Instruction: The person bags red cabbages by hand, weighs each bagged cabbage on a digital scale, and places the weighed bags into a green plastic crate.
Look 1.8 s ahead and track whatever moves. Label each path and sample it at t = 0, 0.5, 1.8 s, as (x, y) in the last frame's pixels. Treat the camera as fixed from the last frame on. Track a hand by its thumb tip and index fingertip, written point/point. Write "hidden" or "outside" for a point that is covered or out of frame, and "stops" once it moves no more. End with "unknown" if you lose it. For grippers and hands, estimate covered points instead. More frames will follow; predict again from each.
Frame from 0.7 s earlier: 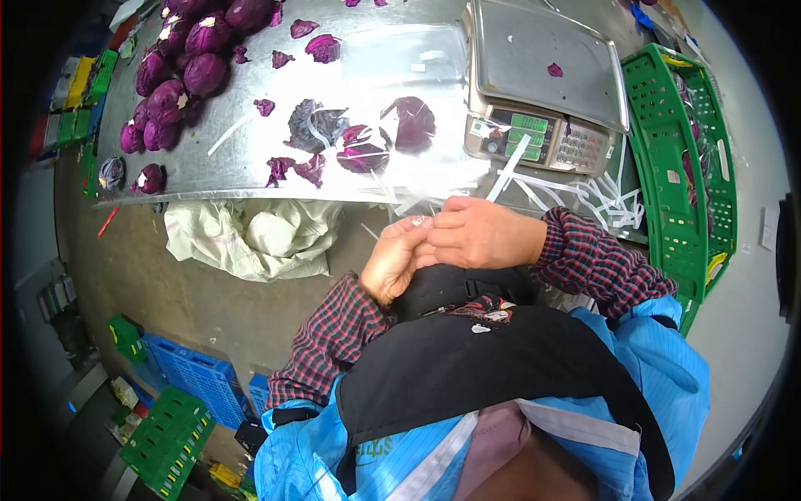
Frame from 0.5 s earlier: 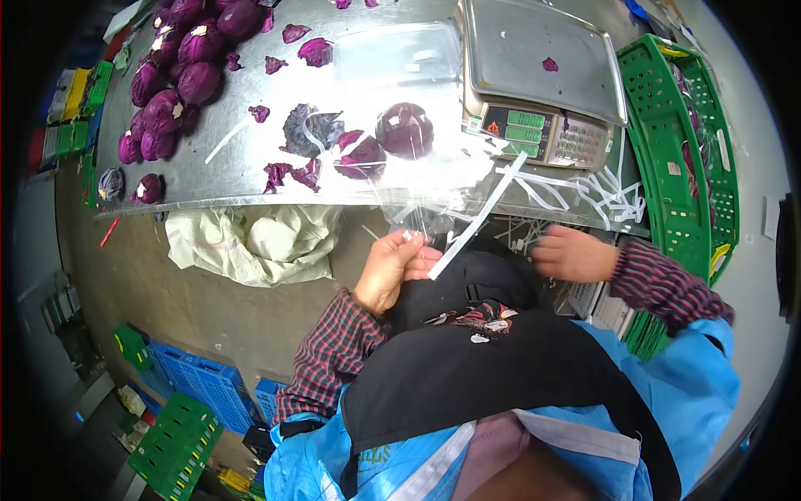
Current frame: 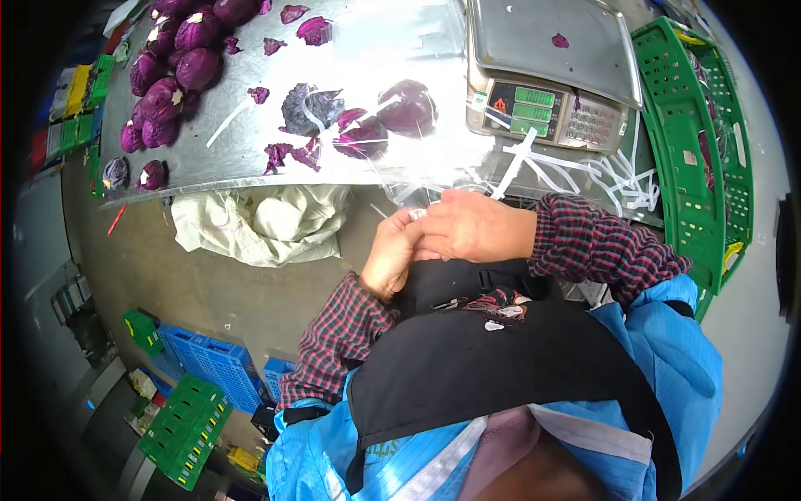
clear plastic bag: (423, 153) (433, 174) (407, 103)
white adhesive backing strip: (506, 180) (629, 195) hidden
left hand: (426, 215)/(433, 217) (386, 217)/(383, 206) (377, 133)/(367, 99)
right hand: (439, 255)/(438, 245) (641, 215)/(635, 211) (426, 83)/(429, 74)

